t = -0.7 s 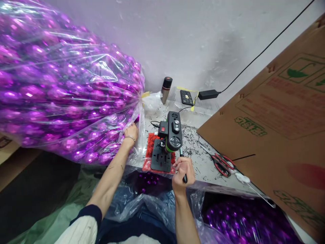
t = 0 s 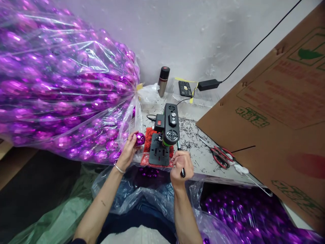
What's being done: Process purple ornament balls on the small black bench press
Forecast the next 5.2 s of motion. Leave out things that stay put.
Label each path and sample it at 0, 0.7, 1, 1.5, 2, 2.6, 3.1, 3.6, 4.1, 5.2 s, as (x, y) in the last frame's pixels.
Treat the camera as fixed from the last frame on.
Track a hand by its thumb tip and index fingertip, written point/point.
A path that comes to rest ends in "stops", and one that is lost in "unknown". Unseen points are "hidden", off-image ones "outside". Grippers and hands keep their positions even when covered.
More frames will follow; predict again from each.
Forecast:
black press lever handle: (182, 167) (188, 163) (188, 164) (186, 167) (177, 170) (182, 167) (180, 168) (181, 168) (182, 167) (186, 166)
purple ornament ball: (139, 139) (155, 145) (158, 146) (162, 149) (161, 149) (161, 151) (149, 171) hidden hidden hidden
purple ornament ball: hidden hidden hidden hidden hidden hidden (129, 136) (134, 133) (144, 144) (161, 150)
left hand: (138, 136)/(138, 132) (154, 144)/(151, 140) (161, 152)/(156, 142) (165, 156)/(161, 143) (164, 156)/(161, 143) (164, 158)/(161, 145) (131, 137)/(132, 133) (139, 135)/(132, 127) (142, 139)/(146, 139) (162, 156)/(160, 144)
right hand: (180, 158)/(173, 167) (184, 149)/(176, 160) (183, 151)/(176, 161) (181, 155)/(174, 164) (177, 165)/(170, 167) (181, 159)/(173, 166) (179, 158)/(171, 167) (179, 158)/(171, 166) (180, 158)/(172, 167) (181, 155)/(174, 163)

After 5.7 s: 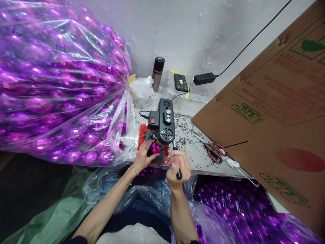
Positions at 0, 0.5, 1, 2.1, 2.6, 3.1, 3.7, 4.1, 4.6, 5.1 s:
black press lever handle: (178, 169) (172, 169) (171, 169) (176, 169) (181, 165) (183, 164) (177, 169) (172, 169) (168, 168) (179, 167)
purple ornament ball: hidden hidden hidden (124, 124) (138, 140) (152, 145) (156, 147) (156, 148) (157, 147) (153, 161)
left hand: (158, 153)/(155, 140) (157, 153)/(155, 140) (157, 152)/(155, 140) (128, 127)/(121, 120) (134, 137)/(140, 137) (154, 150)/(149, 140) (159, 153)/(155, 140) (159, 153)/(155, 141) (158, 152)/(155, 140) (150, 160)/(149, 148)
right hand: (174, 158)/(167, 165) (172, 164)/(163, 167) (171, 164)/(162, 167) (174, 159)/(166, 167) (178, 153)/(170, 163) (179, 151)/(170, 161) (174, 158)/(167, 165) (172, 164)/(164, 166) (170, 164)/(162, 166) (177, 155)/(169, 164)

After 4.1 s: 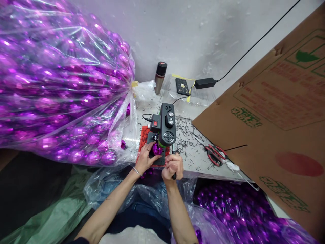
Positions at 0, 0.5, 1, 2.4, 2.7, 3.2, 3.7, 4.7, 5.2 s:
black press lever handle: (174, 169) (170, 168) (181, 168) (183, 167) (183, 167) (182, 162) stops
purple ornament ball: (157, 149) (158, 148) (154, 162) hidden hidden hidden hidden hidden hidden
purple ornament ball: hidden hidden hidden (145, 146) (144, 146) (155, 175) hidden hidden hidden
left hand: (160, 154)/(156, 142) (160, 153)/(156, 142) (151, 161)/(151, 149) (141, 143)/(144, 142) (140, 142)/(145, 142) (155, 170)/(156, 173) (135, 147)/(136, 143) (125, 121)/(123, 111) (138, 138)/(137, 131)
right hand: (174, 165)/(165, 167) (172, 165)/(164, 167) (179, 156)/(171, 165) (181, 155)/(172, 165) (180, 155)/(172, 164) (148, 179)/(159, 164) unknown

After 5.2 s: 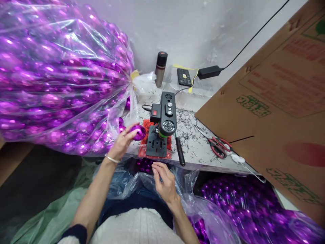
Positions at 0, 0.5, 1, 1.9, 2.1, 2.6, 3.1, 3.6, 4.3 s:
black press lever handle: (180, 152) (180, 152) (180, 152) (174, 159) stops
purple ornament ball: (139, 133) (149, 139) (157, 141) (159, 142) stops
left hand: (138, 131)/(138, 124) (150, 138)/(146, 135) (161, 147)/(156, 136) stops
right hand: (156, 169)/(151, 167) (159, 173)/(153, 170) (160, 174)/(154, 170) (172, 154)/(166, 157) stops

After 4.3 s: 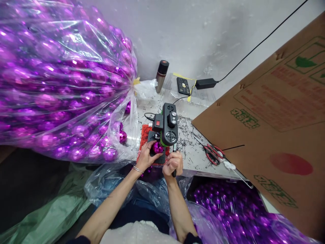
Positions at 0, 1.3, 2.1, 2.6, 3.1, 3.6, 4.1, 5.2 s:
black press lever handle: (174, 167) (173, 166) (173, 167) (172, 167) (180, 168) (172, 167) (171, 166) (184, 165)
right hand: (175, 162)/(167, 165) (174, 163)/(167, 165) (173, 163)/(166, 165) (172, 163)/(166, 164) (177, 159)/(170, 166) (171, 163)/(165, 164) (171, 164)/(165, 164) (182, 153)/(173, 162)

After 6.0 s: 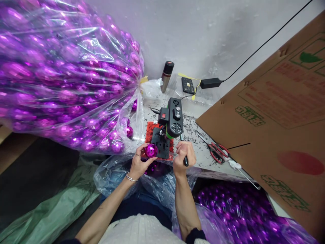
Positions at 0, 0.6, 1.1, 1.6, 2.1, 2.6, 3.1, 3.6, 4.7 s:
left hand: (155, 157)/(147, 145) (154, 155)/(147, 145) (145, 145)/(148, 142) (141, 143)/(151, 141) (143, 143)/(151, 142) (144, 144)/(151, 142) (144, 144)/(151, 143) stops

